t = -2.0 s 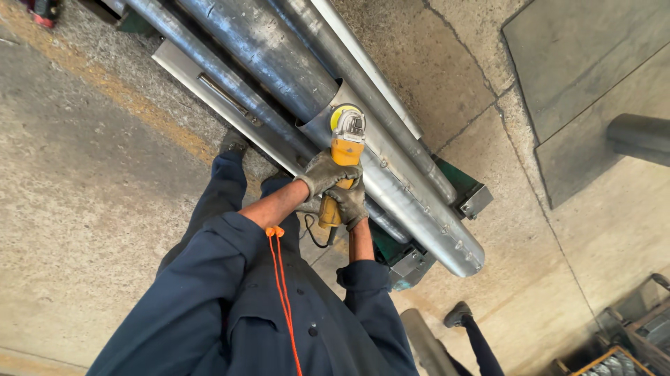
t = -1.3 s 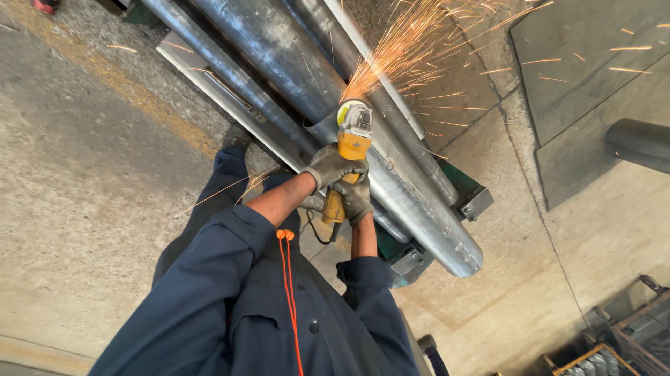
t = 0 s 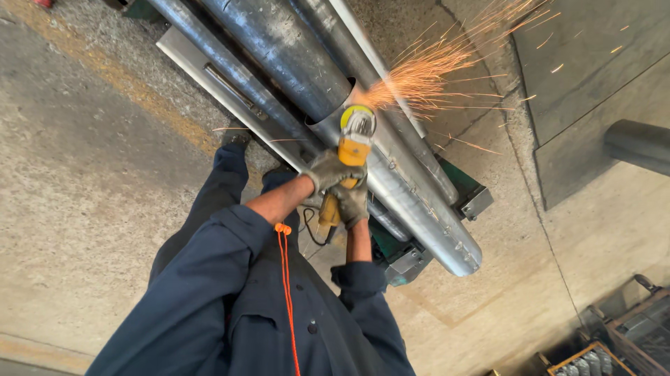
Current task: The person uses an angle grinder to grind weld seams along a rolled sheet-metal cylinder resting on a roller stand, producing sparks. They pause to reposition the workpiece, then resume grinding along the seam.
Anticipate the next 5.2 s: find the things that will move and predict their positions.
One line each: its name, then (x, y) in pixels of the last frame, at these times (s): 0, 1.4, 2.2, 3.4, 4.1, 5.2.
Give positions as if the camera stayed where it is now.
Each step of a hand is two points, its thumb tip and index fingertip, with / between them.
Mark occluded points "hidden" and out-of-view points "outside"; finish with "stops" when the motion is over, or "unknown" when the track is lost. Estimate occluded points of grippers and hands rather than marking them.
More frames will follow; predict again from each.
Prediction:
yellow angle grinder: (351, 159) (365, 177) (350, 182) (364, 179) (362, 174) (356, 180)
left hand: (361, 173)/(359, 165) (377, 190)/(375, 183) (362, 198)/(360, 184) (373, 194)/(370, 186) (373, 188)/(368, 178) (368, 195)/(366, 187)
right hand: (331, 182)/(348, 161) (344, 195)/(362, 177) (330, 199)/(348, 183) (342, 194)/(357, 182) (341, 189)/(356, 173) (335, 196)/(348, 182)

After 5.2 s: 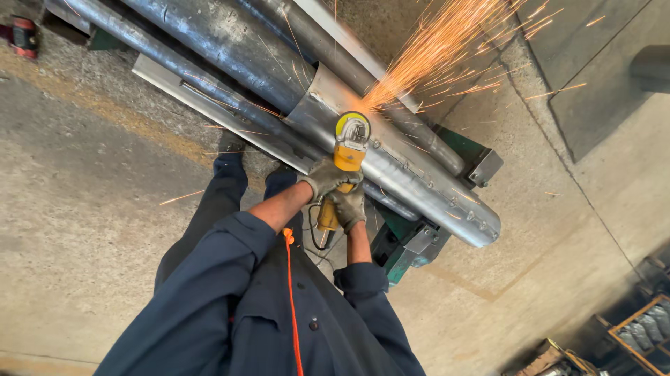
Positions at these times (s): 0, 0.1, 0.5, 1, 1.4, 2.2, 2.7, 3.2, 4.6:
yellow angle grinder: (347, 165) (347, 163) (345, 158) (379, 186) (371, 178) (364, 190) (369, 184) (377, 178) (377, 186)
left hand: (361, 177)/(359, 170) (360, 177)/(357, 169) (358, 172)/(356, 165) (391, 199)/(386, 192) (386, 190)/(384, 179) (378, 201)/(376, 189) (383, 199)/(380, 190) (390, 190)/(385, 182) (393, 198)/(390, 191)
right hand: (328, 184)/(340, 168) (328, 183)/(341, 166) (327, 179)/(339, 163) (356, 199)/(372, 187) (350, 193)/(366, 177) (342, 205)/(361, 192) (348, 199)/(359, 186) (355, 192)/(368, 175) (356, 200)/(366, 188)

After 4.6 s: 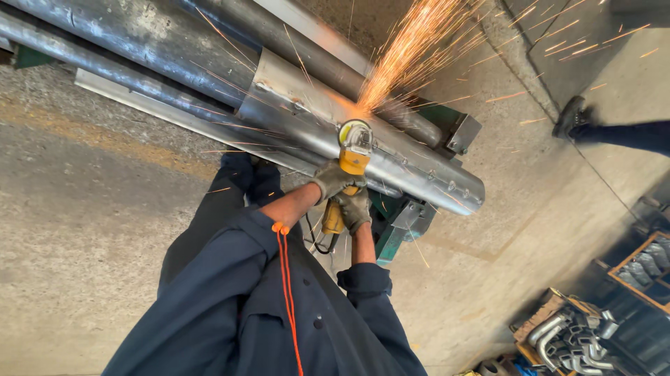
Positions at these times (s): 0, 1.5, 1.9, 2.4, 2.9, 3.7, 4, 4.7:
yellow angle grinder: (351, 169) (363, 175) (368, 172) (371, 174) (367, 183) (369, 181) stops
left hand: (368, 180)/(365, 173) (379, 185)/(374, 176) (382, 184)/(375, 176) (384, 186)/(380, 178) (380, 194)/(376, 181) (384, 193)/(380, 185) (389, 188)/(386, 182) (387, 188)/(381, 180)
right hand: (331, 187)/(341, 173) (348, 196)/(361, 174) (352, 192)/(363, 174) (352, 192)/(363, 176) (349, 201)/(361, 185) (352, 200)/(361, 185) (356, 196)/(367, 180) (356, 195)/(368, 178)

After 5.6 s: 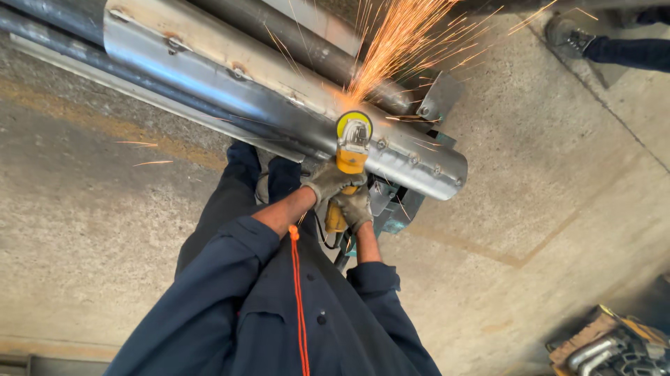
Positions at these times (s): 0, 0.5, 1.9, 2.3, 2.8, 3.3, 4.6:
yellow angle grinder: (349, 167) (349, 174) (357, 166) (354, 160) (350, 167) (349, 173) (384, 184)
left hand: (366, 180)/(365, 169) (364, 187)/(364, 177) (371, 179)/(371, 170) (370, 172)/(369, 165) (367, 178)/(367, 168) (362, 185)/(364, 174) (400, 197)/(397, 189)
right hand: (330, 191)/(346, 168) (332, 197)/(344, 182) (339, 190)/(353, 173) (336, 183)/(347, 168) (330, 189)/(349, 171) (329, 194)/(344, 180) (362, 201)/(374, 189)

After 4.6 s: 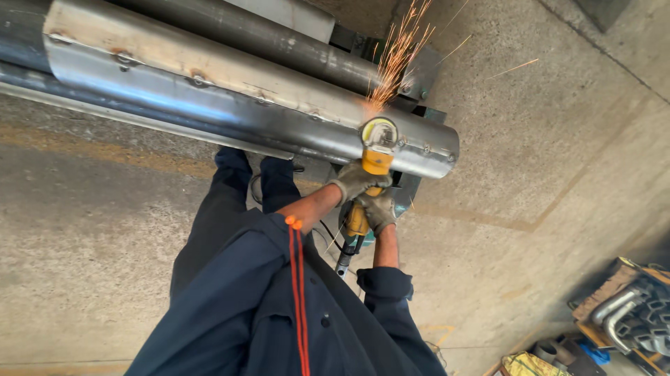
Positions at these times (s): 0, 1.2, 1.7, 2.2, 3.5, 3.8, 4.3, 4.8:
yellow angle grinder: (374, 169) (368, 170) (370, 177) (385, 167) (401, 180) (400, 179) (405, 175) (401, 173)
left hand: (391, 181)/(388, 173) (385, 183)/(383, 173) (387, 189)/(385, 179) (402, 179)/(398, 172) (418, 194)/(412, 184) (416, 194)/(408, 182) (425, 188)/(421, 177) (422, 185)/(415, 174)
right hand: (354, 190)/(365, 176) (349, 192)/(361, 177) (351, 198)/(367, 183) (364, 187)/(379, 171) (379, 199)/(392, 184) (379, 200)/(397, 183) (385, 196)/(399, 179) (381, 195)/(400, 176)

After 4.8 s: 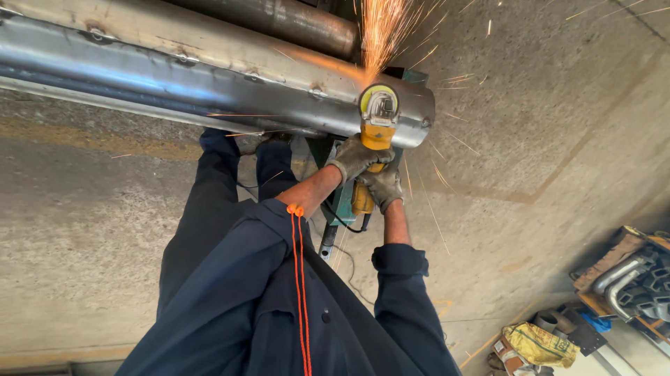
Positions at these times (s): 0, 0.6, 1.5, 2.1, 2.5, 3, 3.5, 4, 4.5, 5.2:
yellow angle grinder: (375, 144) (376, 143) (373, 157) (369, 145) (396, 157) (396, 154) (398, 150) (400, 147) (397, 158) (394, 163)
left hand: (396, 156)/(390, 144) (395, 154)/(390, 145) (389, 171)/(386, 163) (388, 158)/(384, 148) (413, 171)/(407, 161) (412, 168)/(408, 156) (416, 163)/(410, 154) (416, 159)/(410, 151) (410, 173)/(404, 162) (405, 177)/(399, 166)
right hand: (355, 170)/(377, 148) (356, 168)/(378, 147) (352, 183)/(370, 164) (351, 173)/(366, 156) (373, 178)/(396, 156) (370, 176)/(389, 157) (376, 174)/(399, 150) (378, 172)/(396, 149) (370, 181)/(392, 160) (367, 184)/(391, 162)

